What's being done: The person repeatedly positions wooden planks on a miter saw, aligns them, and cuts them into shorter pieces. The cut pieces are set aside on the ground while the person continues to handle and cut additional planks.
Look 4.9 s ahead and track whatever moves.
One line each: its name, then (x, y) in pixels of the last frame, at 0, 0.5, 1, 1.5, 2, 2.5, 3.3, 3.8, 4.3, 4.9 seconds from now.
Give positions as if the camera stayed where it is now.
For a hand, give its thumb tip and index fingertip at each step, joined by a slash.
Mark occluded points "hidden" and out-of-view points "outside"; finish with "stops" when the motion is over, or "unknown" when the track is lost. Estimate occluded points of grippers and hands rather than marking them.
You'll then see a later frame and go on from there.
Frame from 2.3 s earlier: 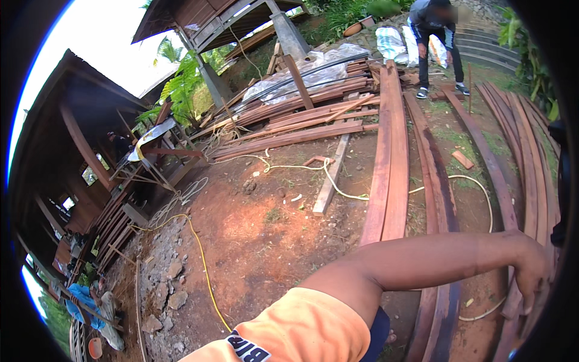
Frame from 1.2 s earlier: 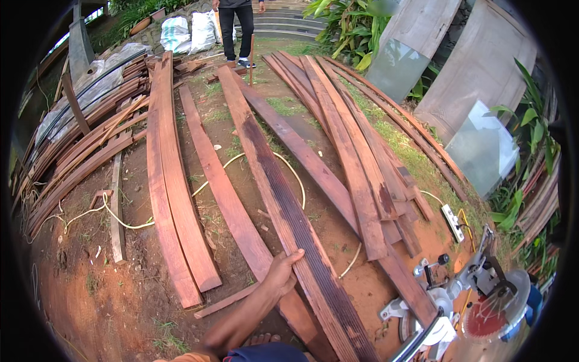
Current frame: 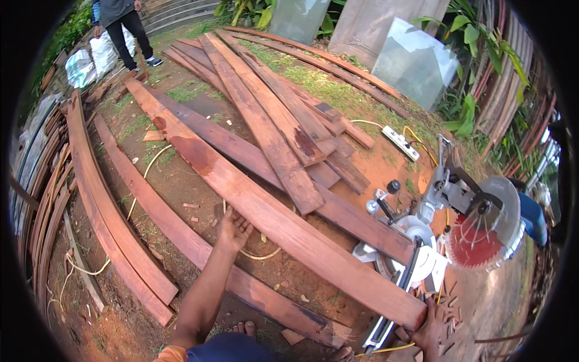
long wooden plank with dark stains: (249, 199) (303, 201) (307, 199) (359, 210) (334, 197) (334, 195) (343, 204) (337, 203) (314, 193) (299, 180)
miter saw head with blue handle and red blade: (489, 226) (489, 226) (489, 226) (489, 226) (489, 226) (489, 226) (489, 226) (489, 226) (489, 226) (484, 238)
left hand: (227, 202)/(240, 207) (282, 189)/(272, 189) (324, 195)/(307, 164) (321, 174)/(318, 144) (310, 223)/(327, 186) (311, 221)/(333, 189) (323, 230)/(342, 194) (321, 227)/(345, 195) (327, 232)/(342, 200) (337, 235)/(346, 205)
right hand: (401, 326)/(427, 299) (402, 292)/(428, 263) (399, 293)/(426, 261) (400, 283)/(429, 260) (414, 275)/(431, 270) (412, 272)/(430, 269) (402, 272)/(428, 275) (402, 276)/(413, 265) (417, 288)/(429, 280) (522, 257)/(526, 230)

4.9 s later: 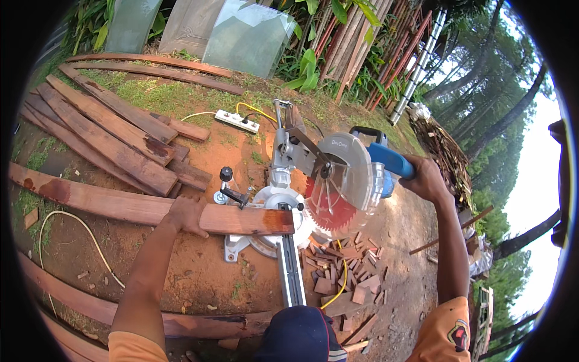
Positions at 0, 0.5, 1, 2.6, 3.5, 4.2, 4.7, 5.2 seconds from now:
long wooden plank with dark stains: (140, 209) (148, 206) (144, 205) (138, 202) (117, 203) (104, 239) (118, 263) (148, 216)
miter saw head with blue handle and red blade: (348, 181) (335, 265) (332, 266) (342, 185) (341, 158) stops
left hand: (204, 237)/(200, 205) (206, 236)/(203, 205) (208, 236)/(205, 207) (208, 234)/(205, 206) (201, 237)/(199, 204) (205, 299)/(196, 256) (107, 272)/(116, 266) (134, 226)/(140, 222)
right hand: (403, 183)/(396, 158) (365, 301)/(368, 279) (357, 306)/(361, 294) (391, 221)/(410, 199) (321, 261)/(333, 255) (305, 304)/(299, 270) unknown

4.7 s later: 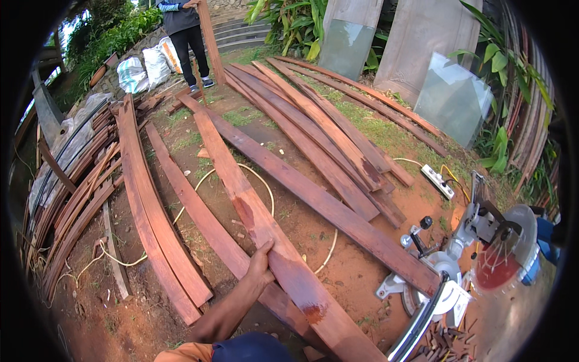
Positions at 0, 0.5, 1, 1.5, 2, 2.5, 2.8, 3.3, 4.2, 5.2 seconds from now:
long wooden plank with dark stains: (267, 237) (322, 222) (330, 183) (310, 131) stops
long reddish-brown wooden plank: (213, 231) (213, 231) (213, 231) (213, 237) (215, 233) (219, 243) (238, 221) (267, 204) (373, 233) (358, 230)
left hand: (270, 236)/(279, 237) (329, 220)/(332, 220) (295, 247)/(299, 244) (253, 270)/(254, 269) (212, 240)/(221, 242) (250, 270)/(256, 267) (272, 258)/(273, 251) (277, 209)/(280, 209) (323, 278)/(324, 264) (362, 267)/(380, 229)

